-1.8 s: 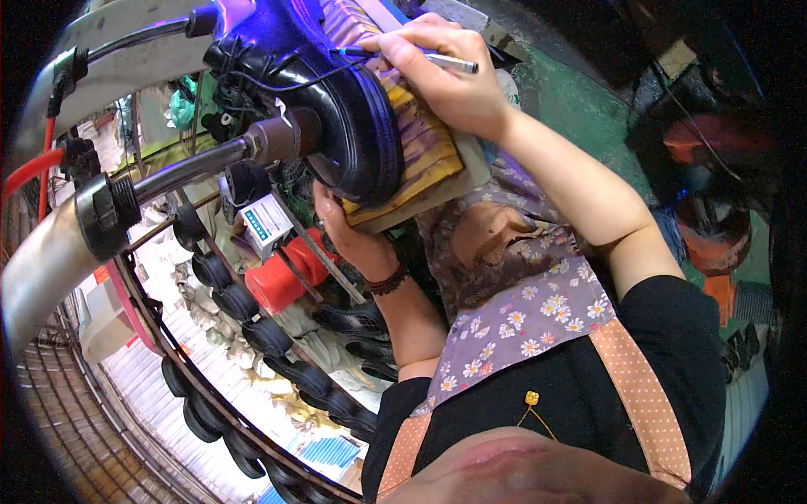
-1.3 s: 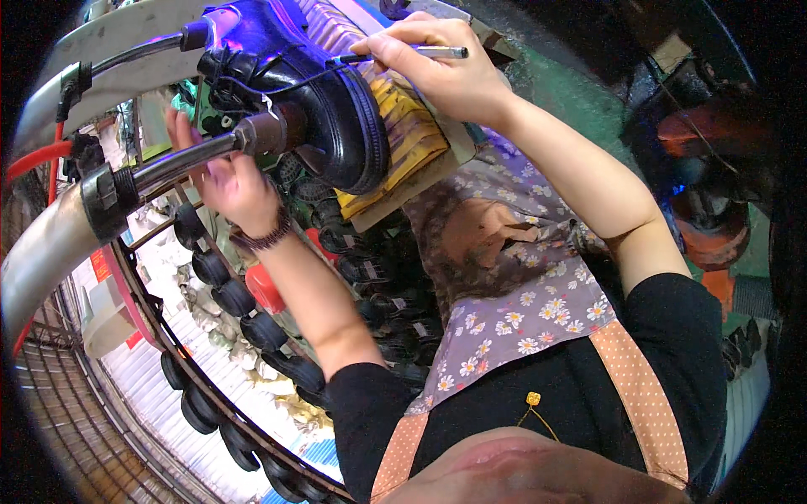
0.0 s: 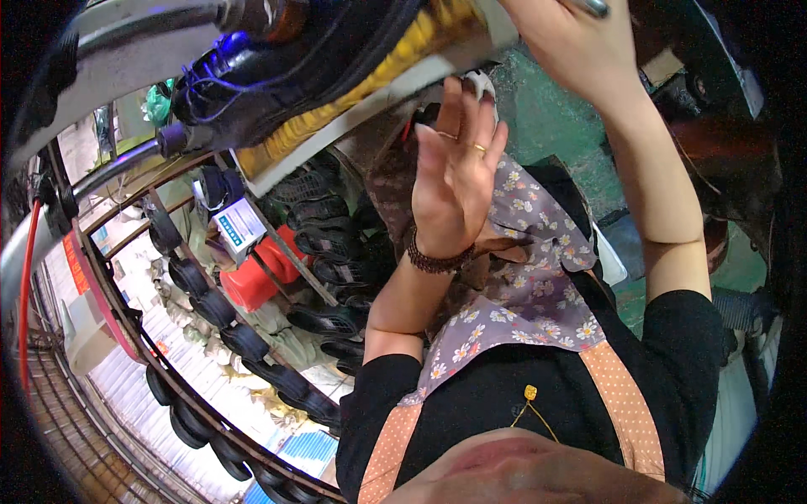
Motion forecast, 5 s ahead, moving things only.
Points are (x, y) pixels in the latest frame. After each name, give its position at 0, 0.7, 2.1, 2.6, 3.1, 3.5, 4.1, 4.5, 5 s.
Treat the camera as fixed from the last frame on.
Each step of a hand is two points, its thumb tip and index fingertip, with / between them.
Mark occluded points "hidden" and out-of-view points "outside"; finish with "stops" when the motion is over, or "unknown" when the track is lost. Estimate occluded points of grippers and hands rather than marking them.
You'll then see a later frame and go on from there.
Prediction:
marking pen: (590, 5) (366, 81) hidden hidden hidden hidden hidden (649, 236) (498, 197)
black leather lace-up shoe: (284, 57) (260, 99) outside hidden hidden hidden hidden hidden hidden
black leather lace-up shoe: hidden hidden hidden hidden hidden hidden hidden (440, 223) (370, 224)
black rubber sole: (322, 86) (327, 116) (295, 31) (293, 22) (303, 31) (316, 47) (310, 136) stops
yellow padded swivel platform: (359, 91) (385, 156) (363, 45) (355, 19) (374, 35) (368, 43) (319, 69) stops
left hand: (402, 144)/(425, 85) (353, 143)/(286, 139) (370, 95)/(264, 130) (362, 111)/(268, 136) (351, 105)/(262, 129) (385, 103)/(286, 135) (599, 182)/(574, 122) (451, 228)/(438, 128) (350, 234)/(367, 170)
right hand: outside (323, 110)/(328, 75) outside unknown

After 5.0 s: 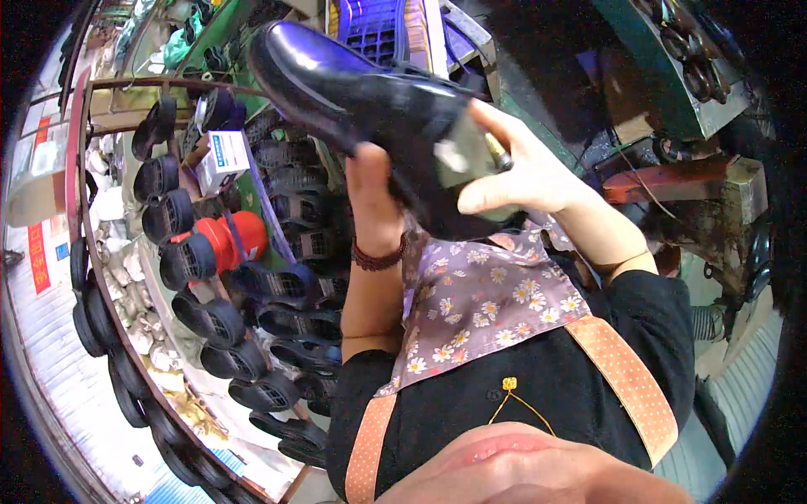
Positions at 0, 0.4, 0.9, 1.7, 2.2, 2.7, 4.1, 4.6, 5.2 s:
marking pen: (494, 149) hidden hidden (497, 155) (523, 138) (517, 109) (591, 145) (531, 83) (419, 9)
black leather lace-up shoe: (385, 123) (518, 125) (466, 127) (379, 166) (435, 209) (472, 206) (482, 228) (387, 19) (385, 36)
black rubber sole: (372, 28) (376, 39) (304, 61) (274, 152) (396, 139) (445, 160) (458, 184) (413, 48) (397, 70)
left hand: (354, 142)/(381, 105) outside (219, 53)/(252, 11) (377, 252)/(321, 158) (433, 234)/(396, 162) (479, 241)/(454, 147) (441, 300)/(389, 221) (352, 42)/(377, 61) (354, 55)/(365, 69)
right hand: (457, 200)/(453, 105) (587, 194)/(538, 156) (518, 233)/(505, 123) (458, 259)/(461, 161) (491, 232)/(475, 114) (511, 207)/(476, 122) (567, 176)/(575, 122) outside outside

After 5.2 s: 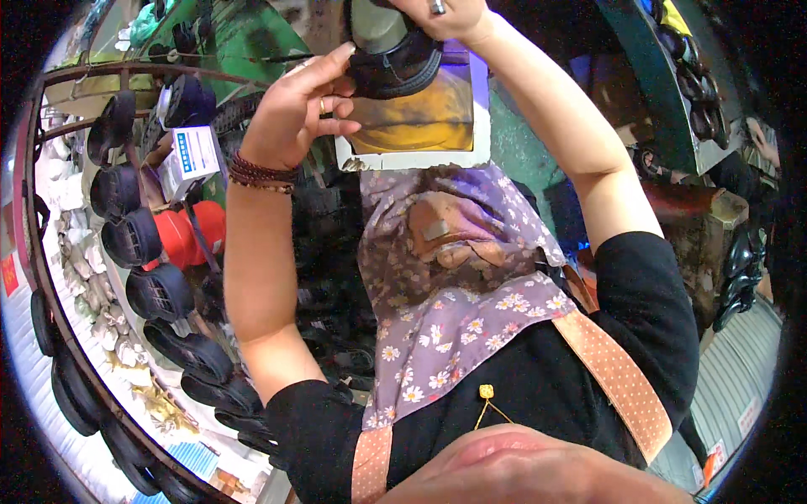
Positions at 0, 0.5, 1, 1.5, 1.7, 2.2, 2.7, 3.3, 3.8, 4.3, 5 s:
marking pen: (436, 6) (455, 43) (520, 13) (501, 13) (492, 19) (531, 67) (505, 32) (484, 65) (463, 53) (440, 41) outside
black leather lace-up shoe: (391, 35) (370, 8) outside (324, 5) (316, 10) outside outside (320, 23) outside (301, 25) outside
black rubber sole: (403, 82) (403, 56) (395, 29) (382, 39) (375, 46) (425, 58) (406, 10) (378, 94) (426, 14) (366, 61) (367, 31)
yellow padded swivel platform: (416, 107) (416, 107) (416, 107) (403, 95) (396, 100) (436, 85) (384, 61) (406, 118) (390, 60) (391, 137) (414, 63)
left hand: (343, 51)/(352, 67) (332, 84)/(315, 74) (307, 99)/(306, 101) (303, 118)/(300, 128) (282, 118)/(293, 121) (388, 100)/(420, 84) (462, 118)/(445, 62) (310, 155)/(338, 119) (493, 101)/(495, 51) (364, 115)/(320, 85) (287, 123)/(310, 72)
right hand: outside (387, 90)/outside (550, 5)/outside outside (495, 1)/outside (530, 53)/(504, 43) (500, 3)/outside (480, 59)/(467, 44) outside (436, 29)/(436, 10) (272, 66)/(255, 27)

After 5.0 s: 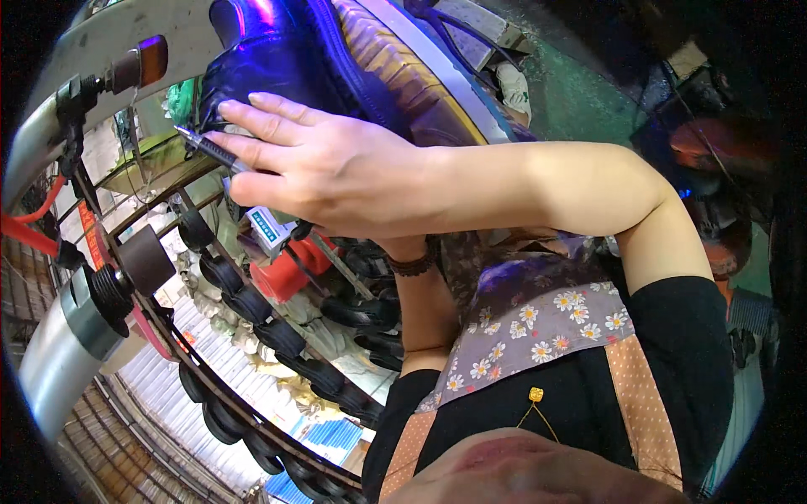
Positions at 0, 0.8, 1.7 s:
black leather lace-up shoe: (277, 76) (302, 45) outside
black rubber sole: (353, 76) (374, 114) (345, 56)
left hand: (327, 194)/(327, 136) (410, 94)/(329, 90) (417, 100)/(330, 97)
right hand: (277, 194)/(246, 177) (320, 103)/(312, 18) (587, 61)/outside

